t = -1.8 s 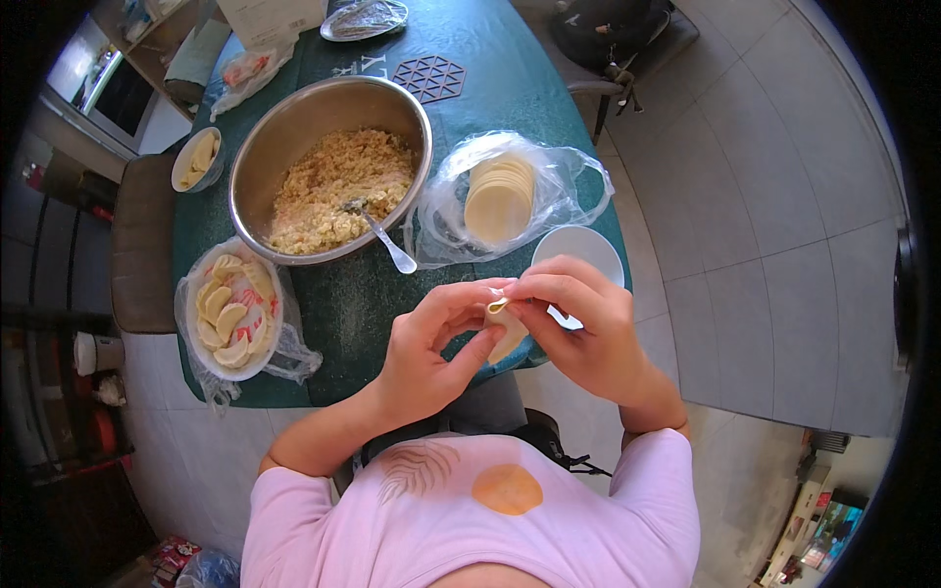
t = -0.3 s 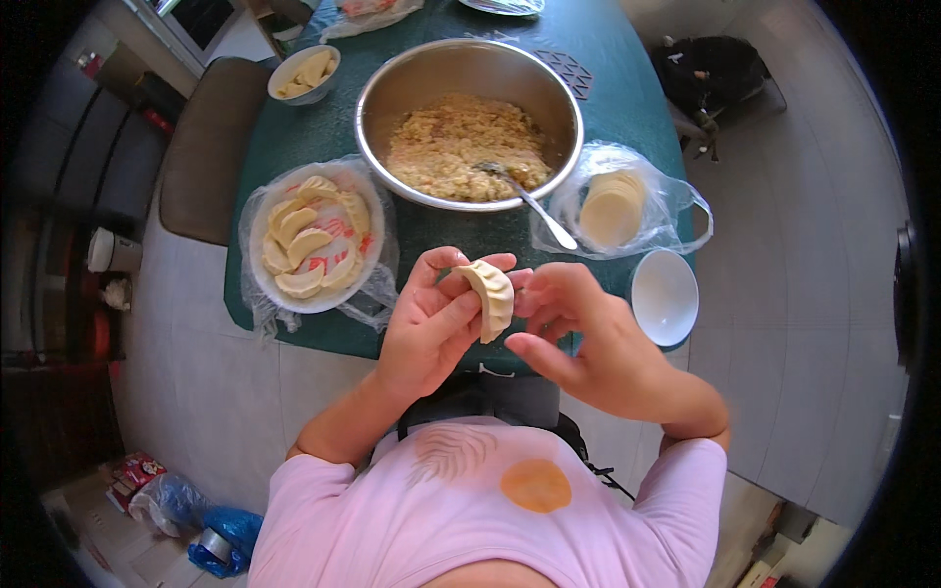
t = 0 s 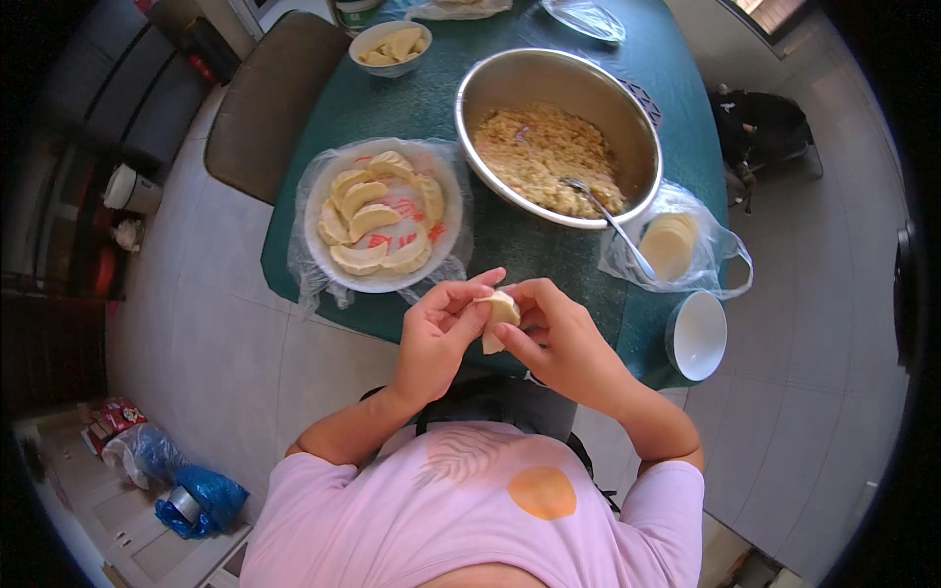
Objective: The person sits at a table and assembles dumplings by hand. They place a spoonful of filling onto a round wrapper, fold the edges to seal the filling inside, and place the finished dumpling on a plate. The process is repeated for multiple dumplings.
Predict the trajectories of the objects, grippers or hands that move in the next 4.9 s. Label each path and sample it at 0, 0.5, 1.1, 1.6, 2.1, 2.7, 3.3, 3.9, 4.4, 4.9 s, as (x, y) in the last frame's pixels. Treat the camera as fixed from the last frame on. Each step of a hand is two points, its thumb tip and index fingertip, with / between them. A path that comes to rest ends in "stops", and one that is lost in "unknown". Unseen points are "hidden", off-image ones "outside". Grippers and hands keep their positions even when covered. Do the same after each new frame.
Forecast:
pleated crescent dumpling: (498, 316) (410, 232) (413, 194) (411, 199) (403, 191) stops
round dumpling wrapper / dumpling: (665, 253) (665, 253) (665, 253) (665, 253) (665, 253) (654, 254) (666, 302) (524, 341) (504, 335) (503, 342)
metal spoon: (615, 226) (615, 226) (615, 226) (615, 226) (615, 226) (615, 226) (615, 226) (603, 190) (537, 129) (547, 137)
left hand: (480, 305)/(487, 292) (346, 304)/(335, 283) (316, 330)/(313, 320) (320, 329)/(315, 321) (373, 309)/(368, 295) (560, 334)/(570, 326) (633, 337)/(651, 284) (535, 344)/(529, 322) (506, 317)/(516, 308) (508, 331)/(496, 319)
right hand: (499, 331)/(509, 301) (403, 211)/(412, 211) (412, 183)/(414, 170) (408, 180)/(417, 173) (674, 293)/(671, 292) (669, 242)/(668, 238) (694, 332)/(698, 314) (633, 244)/(620, 220) (557, 155)/(540, 143) (580, 156)/(564, 143)

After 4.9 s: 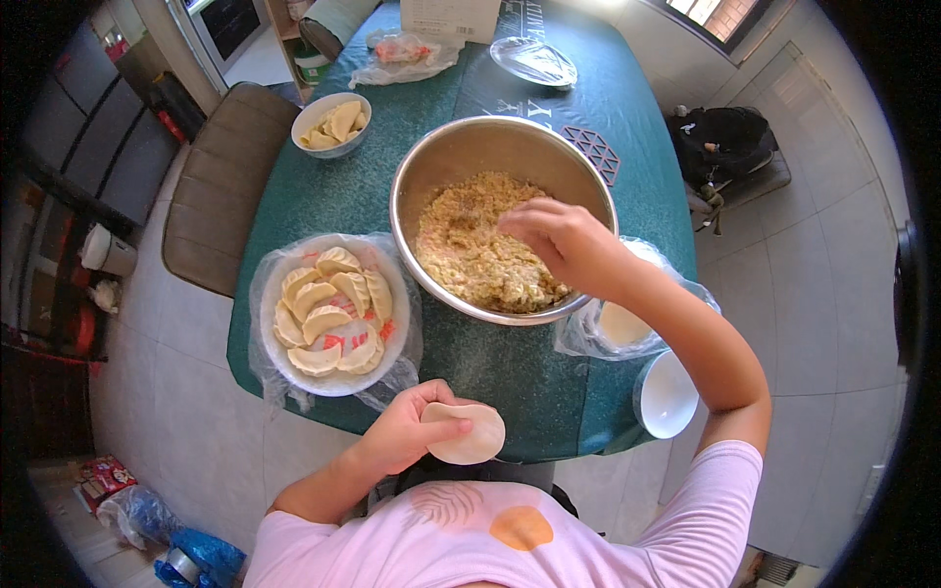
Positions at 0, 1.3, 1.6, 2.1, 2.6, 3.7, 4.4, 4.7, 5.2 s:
round dumpling wrapper / dumpling: (463, 432) (415, 355) (452, 267) (506, 252) (507, 276) (525, 299) (517, 298) (500, 284) (474, 307)
metal spoon: (488, 223) (504, 212) (582, 184) (587, 256) (613, 302) (579, 324) (577, 307) (546, 317) (562, 268)
left hand: (465, 424)/(453, 411) (394, 326)/(427, 309) (419, 236)/(453, 220) (474, 220)/(510, 205) (474, 240)/(521, 234) (501, 253)/(552, 262) (490, 253)/(540, 257) (467, 246)/(517, 247) (440, 310)/(481, 267)
right hand: (525, 240)/(507, 229) (566, 189)/(551, 191) (670, 180)/(645, 178) (651, 294)/(643, 278) (694, 376)/(687, 372) (666, 385)/(654, 383) (655, 382)/(641, 376) (606, 404)/(596, 392) (608, 319)/(593, 305)

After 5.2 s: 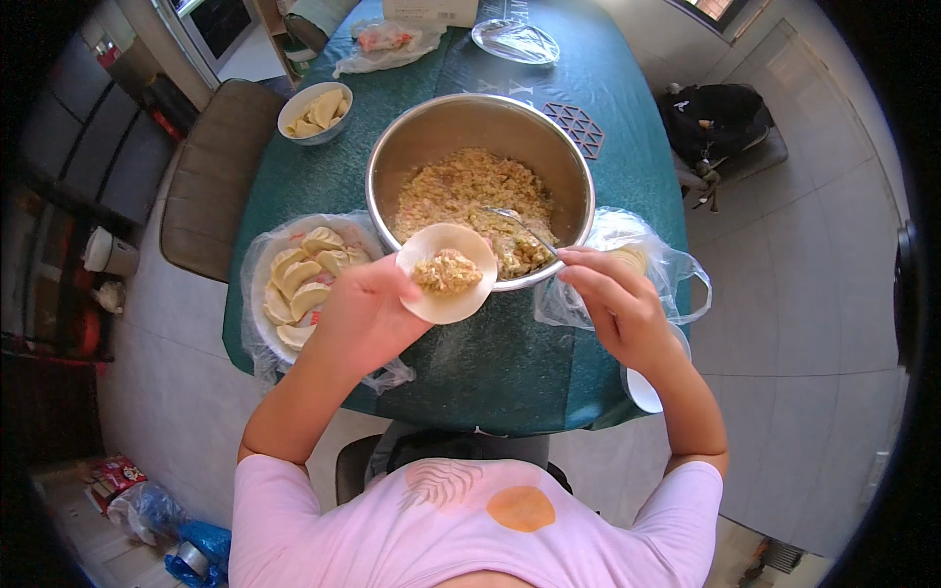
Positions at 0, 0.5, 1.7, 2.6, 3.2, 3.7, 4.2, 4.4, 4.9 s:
round dumpling wrapper / dumpling: (445, 273) (434, 346) (434, 317) (457, 287) (459, 276) (409, 278) (585, 410) (622, 402) (651, 430)
metal spoon: (532, 234) (497, 208) (536, 220) (520, 252) (506, 295) (522, 263) (538, 285) stops
left hand: (409, 275)/(452, 236) (413, 374)/(446, 323) (418, 349)/(450, 293) (432, 320)/(469, 263) (440, 308)/(474, 254) (390, 309)/(415, 245) (565, 444)/(605, 379) (597, 432)/(638, 376) (637, 450)/(665, 409)
right hand: (583, 285)/(566, 270) (532, 221)/(521, 213) (574, 220)/(566, 215) (644, 280)/(621, 268) (588, 386)/(586, 371) (559, 307)/(537, 290) (654, 378)/(636, 359) (660, 381)/(639, 360) (704, 410)/(687, 401)

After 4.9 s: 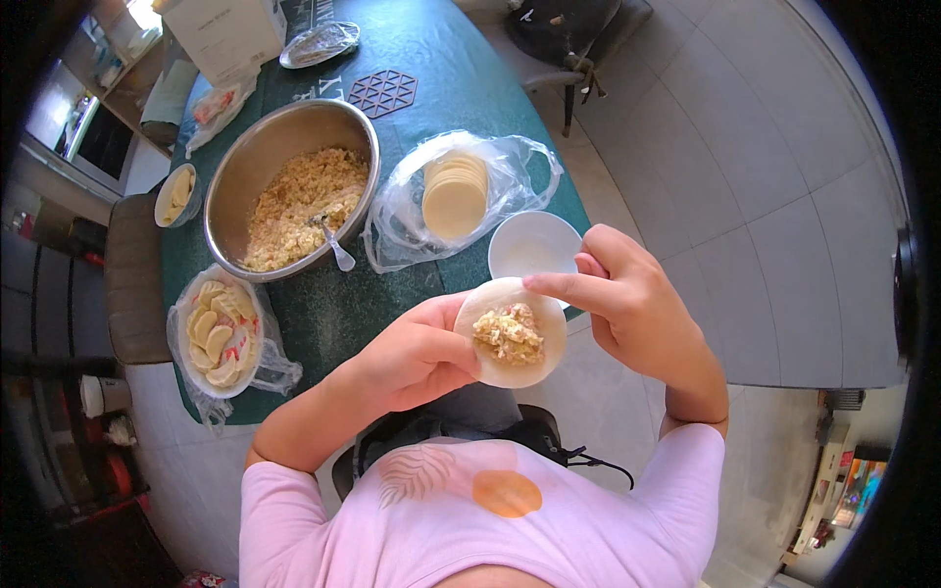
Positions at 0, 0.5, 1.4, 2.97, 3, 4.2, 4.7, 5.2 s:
round dumpling wrapper / dumpling: (510, 332) (497, 300) (497, 295) (461, 314) (460, 314) (441, 326) stops
left hand: (490, 360)/(529, 303) (464, 336)/(507, 273) (462, 325)/(510, 269) (479, 300)/(479, 286) (479, 300)/(479, 285) (464, 318)/(467, 309) (452, 316)/(457, 301) (457, 334)/(461, 313)
right hand: (585, 284)/(529, 281) (554, 276)/(530, 266) (589, 300)/(550, 283) (511, 313)/(515, 295) (509, 314)/(515, 295) (492, 329)/(490, 311) (488, 322)/(485, 306) (483, 329)/(479, 308)

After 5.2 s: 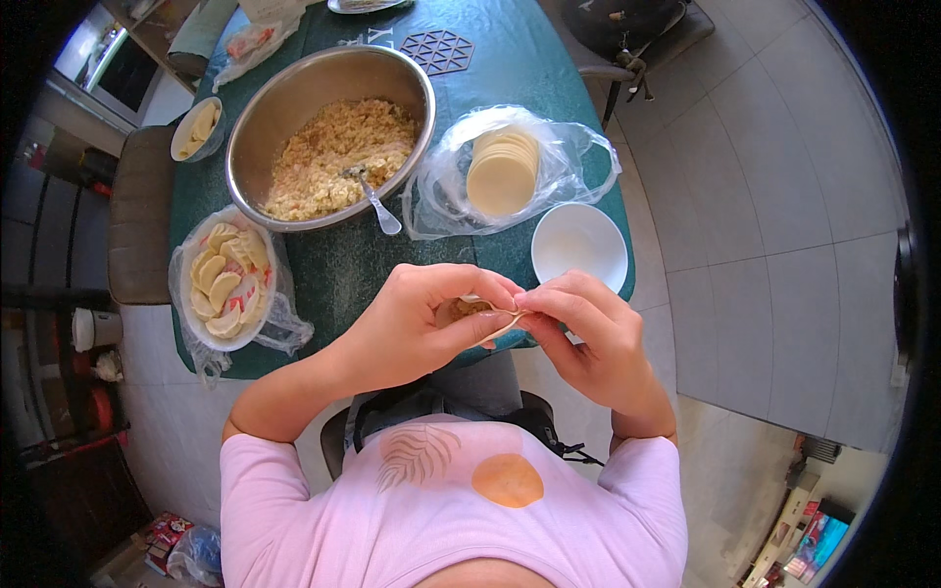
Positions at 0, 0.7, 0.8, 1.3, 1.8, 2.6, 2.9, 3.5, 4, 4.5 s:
round dumpling wrapper / dumpling: (485, 316) (471, 309) (470, 309) (476, 303) (486, 300) (486, 298) (478, 297) (467, 290) (459, 291) (459, 294)
left hand: (501, 322)/(507, 301) (491, 309)/(495, 298) (491, 310)/(496, 297) (483, 297)/(491, 279) (478, 294)/(481, 277) (475, 297)/(470, 284) (468, 316)/(479, 266) (465, 313)/(453, 261) (460, 315)/(429, 266) (460, 315)/(438, 275)
right hand: (528, 321)/(531, 300) (521, 315)/(515, 302) (523, 310)/(515, 294) (519, 317)/(509, 289) (522, 309)/(509, 283) (508, 303)/(496, 283) (502, 303)/(499, 281) (484, 287)/(477, 260) (473, 286)/(466, 263) (465, 294)/(458, 267)

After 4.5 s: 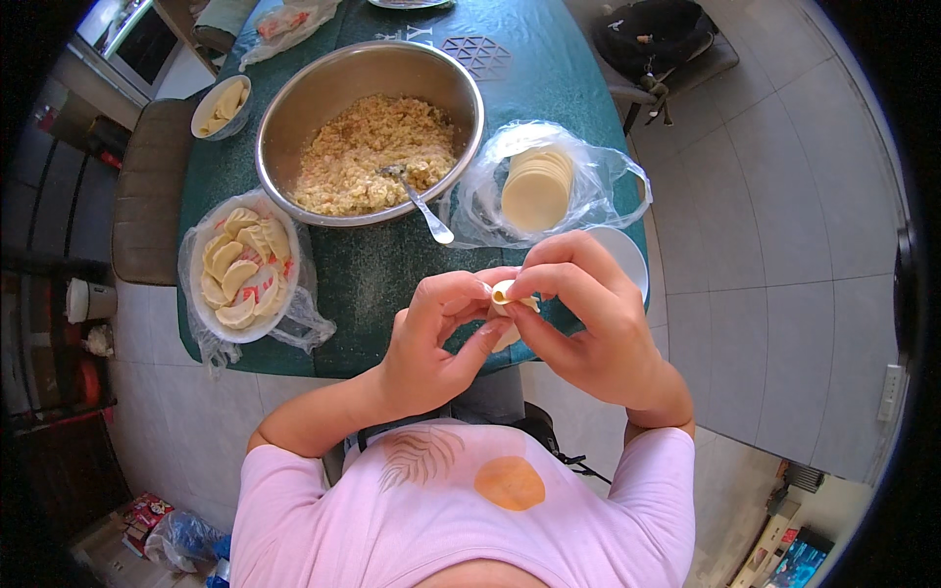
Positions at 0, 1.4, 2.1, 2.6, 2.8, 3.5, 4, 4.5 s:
round dumpling wrapper / dumpling: (507, 309) (427, 291) (328, 305) (323, 354) (309, 362) (228, 269) (240, 279) (258, 286)
left hand: (500, 329)/(486, 288) (415, 301)/(397, 252) (299, 321)/(294, 309) (312, 360)/(310, 347) (301, 368)/(290, 337) (218, 336)/(187, 301) (239, 298)/(236, 271) (244, 316)/(238, 305)
right hand: (515, 310)/(517, 284) (460, 344)/(467, 281) (340, 327)/(334, 292) (324, 372)/(319, 340) (318, 373)/(318, 348) (209, 265)/(222, 257) (242, 264)/(252, 263) (270, 264)/(275, 268)

